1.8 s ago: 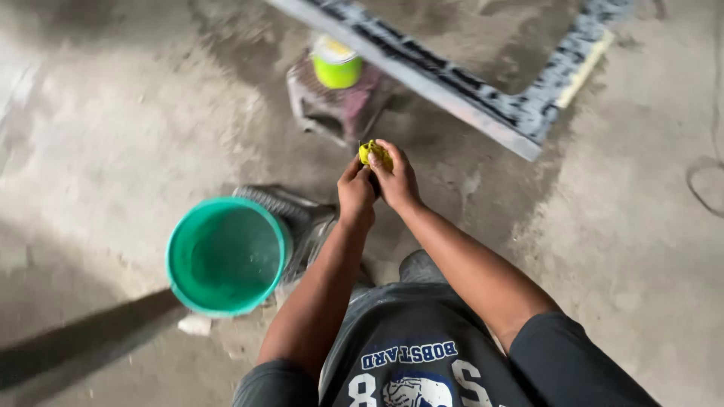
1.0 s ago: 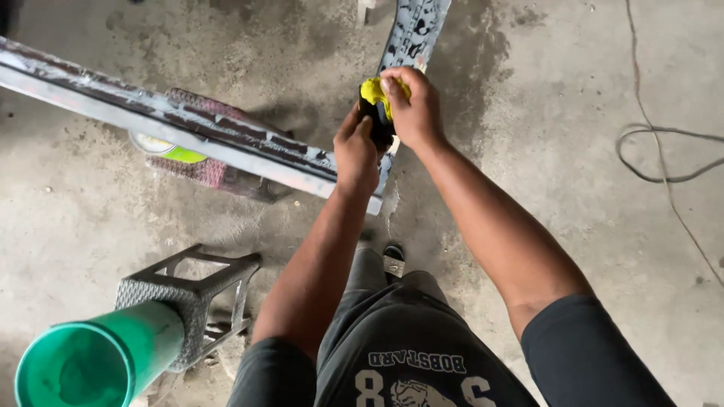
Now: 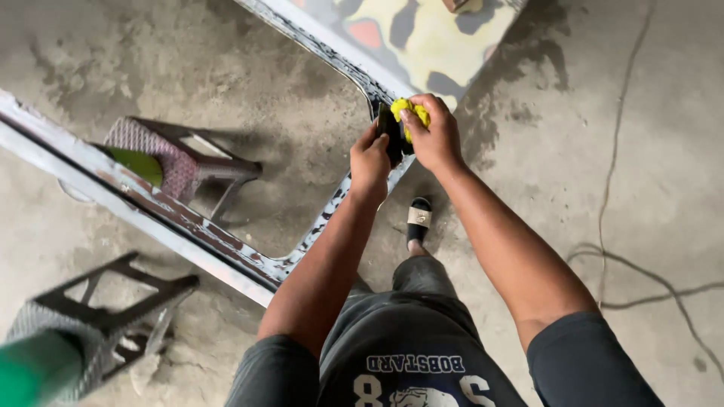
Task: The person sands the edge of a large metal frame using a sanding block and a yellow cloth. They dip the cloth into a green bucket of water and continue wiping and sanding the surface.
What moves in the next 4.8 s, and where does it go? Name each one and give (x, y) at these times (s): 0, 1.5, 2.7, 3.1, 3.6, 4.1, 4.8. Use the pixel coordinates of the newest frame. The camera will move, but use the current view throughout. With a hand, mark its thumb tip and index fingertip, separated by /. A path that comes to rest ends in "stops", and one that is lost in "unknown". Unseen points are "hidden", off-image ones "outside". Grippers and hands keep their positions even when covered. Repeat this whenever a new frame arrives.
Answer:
yellow cloth: (408, 114) outside outside outside outside outside outside
black sandpaper pad: (389, 133) outside outside outside outside outside outside
left hand: (385, 136)/(386, 116) outside outside outside outside outside outside
right hand: (404, 113)/(413, 104) outside outside outside outside outside outside

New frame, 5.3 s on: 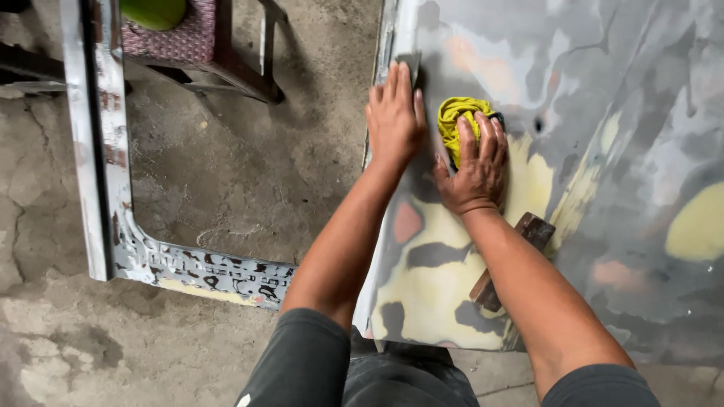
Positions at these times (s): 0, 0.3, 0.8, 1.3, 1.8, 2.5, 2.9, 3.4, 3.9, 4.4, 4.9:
black sandpaper pad: (405, 74) (399, 126) (393, 122) (399, 117) (401, 93) (380, 151) (390, 149) (402, 102) (413, 62) (413, 36) (411, 32)
left hand: (416, 96)/(400, 68) (409, 149)/(395, 119) (408, 138)/(394, 109) (410, 139)/(396, 108) (413, 112)/(398, 83) (371, 156)/(353, 129) (404, 168)/(385, 144) (416, 132)/(402, 97) (435, 89)/(413, 58) (442, 70)/(417, 34) (449, 63)/(411, 27)

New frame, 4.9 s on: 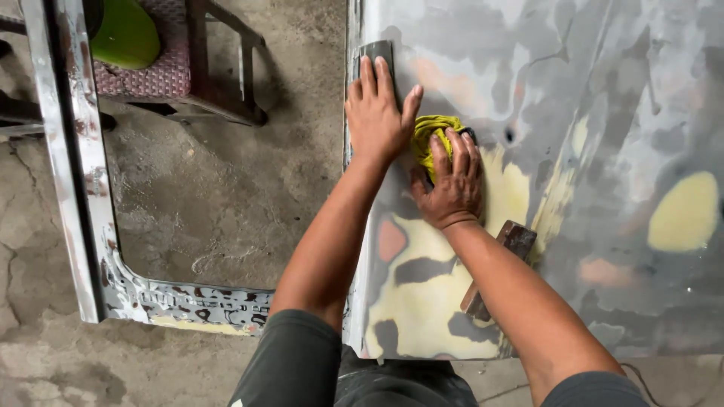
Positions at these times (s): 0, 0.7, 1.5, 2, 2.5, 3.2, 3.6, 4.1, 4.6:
black sandpaper pad: (378, 63) (378, 133) (382, 99) (385, 91) (380, 103) (378, 173) (384, 121) (379, 114) (377, 114)
left hand: (418, 90)/(377, 58) (406, 165)/(376, 129) (412, 128)/(375, 88) (418, 123)/(377, 85) (417, 132)/(375, 98) (413, 203)/(376, 165) (421, 148)/(377, 112) (420, 144)/(376, 106) (420, 145)/(377, 106)

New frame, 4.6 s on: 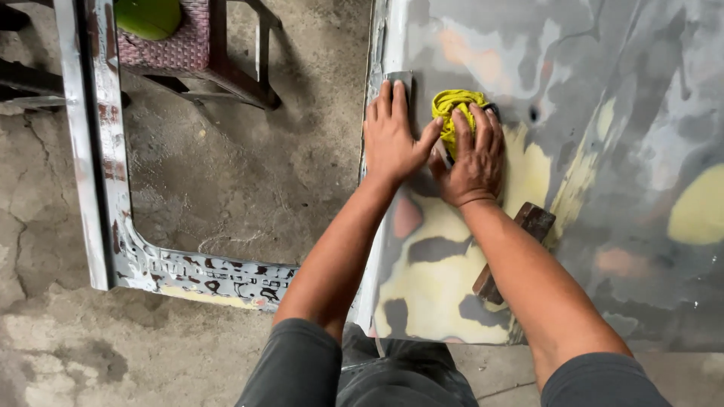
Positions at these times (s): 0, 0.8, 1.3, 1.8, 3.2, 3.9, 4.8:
yellow cloth: (459, 119) (461, 115) (458, 115) (462, 116) (379, 181) (401, 147) (408, 147)
black sandpaper pad: (397, 94) (388, 174) (386, 157) (393, 137) (345, 216) (334, 147) (340, 171)
left hand: (439, 128)/(397, 86) (419, 211)/(384, 165) (418, 185)/(381, 144) (421, 165)/(387, 124) (344, 226)/(335, 218) (338, 152)/(325, 153) (343, 171)/(331, 166)
right hand: (430, 151)/(458, 110) (434, 148)/(457, 107) (431, 146)/(456, 106) (433, 143)/(461, 105) (375, 194)/(389, 180) (388, 161)/(399, 130) (396, 157)/(411, 126)

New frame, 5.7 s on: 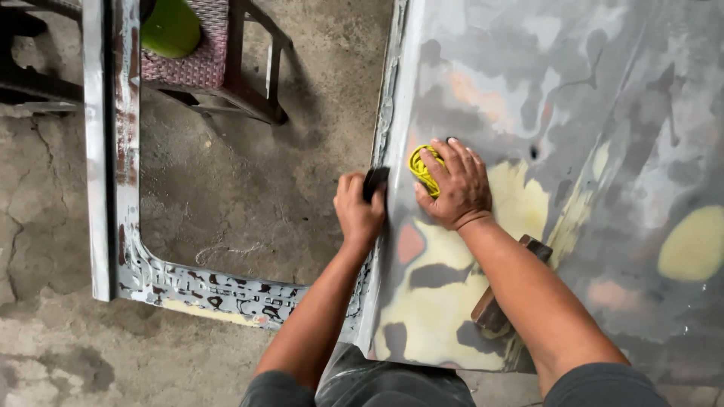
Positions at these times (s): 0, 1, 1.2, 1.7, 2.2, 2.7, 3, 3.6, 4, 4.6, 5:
black sandpaper pad: (374, 184) (377, 168) (377, 182) (377, 179) (374, 190) (372, 194) (372, 197) (373, 154) (366, 241) (367, 230) (366, 236)
left hand: (381, 186)/(369, 180) (381, 175)/(370, 165) (380, 186)/(370, 177) (383, 183)/(369, 175) (379, 195)/(369, 189) (377, 199)/(365, 189) (378, 199)/(366, 193) (380, 162)/(366, 154) (372, 244)/(362, 238) (373, 231)/(362, 224) (373, 238)/(361, 231)

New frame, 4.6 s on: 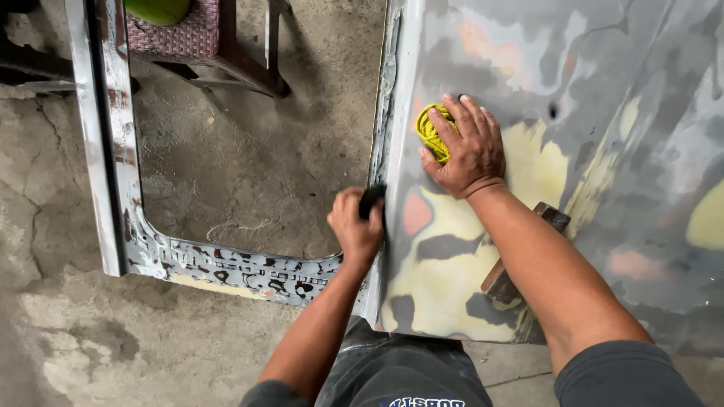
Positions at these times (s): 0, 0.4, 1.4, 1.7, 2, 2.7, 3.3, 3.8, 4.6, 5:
yellow cloth: (436, 130) (435, 129) (436, 129) (405, 63) (395, 60) (379, 188) (389, 215) (338, 174) (291, 224) (369, 196)
black sandpaper pad: (371, 201) (369, 207) (375, 165) (364, 196) (341, 198) (341, 242) (350, 275) (295, 239) (243, 238) (301, 234)
left hand: (377, 202)/(365, 195) (377, 210)/(365, 201) (381, 169)/(365, 160) (367, 204)/(360, 197) (344, 204)/(339, 198) (343, 248)/(339, 240) (352, 281)/(345, 274) (298, 245)/(294, 239) (239, 244)/(235, 226) (300, 241)/(301, 225)
right hand: (427, 150)/(433, 111) (427, 150)/(433, 110) (424, 146)/(429, 111) (396, 76)/(401, 49) (389, 99)/(390, 70) (372, 223)/(371, 193) (387, 236)/(383, 224) (337, 198)/(335, 172) (292, 219)/(292, 212) (356, 217)/(365, 195)

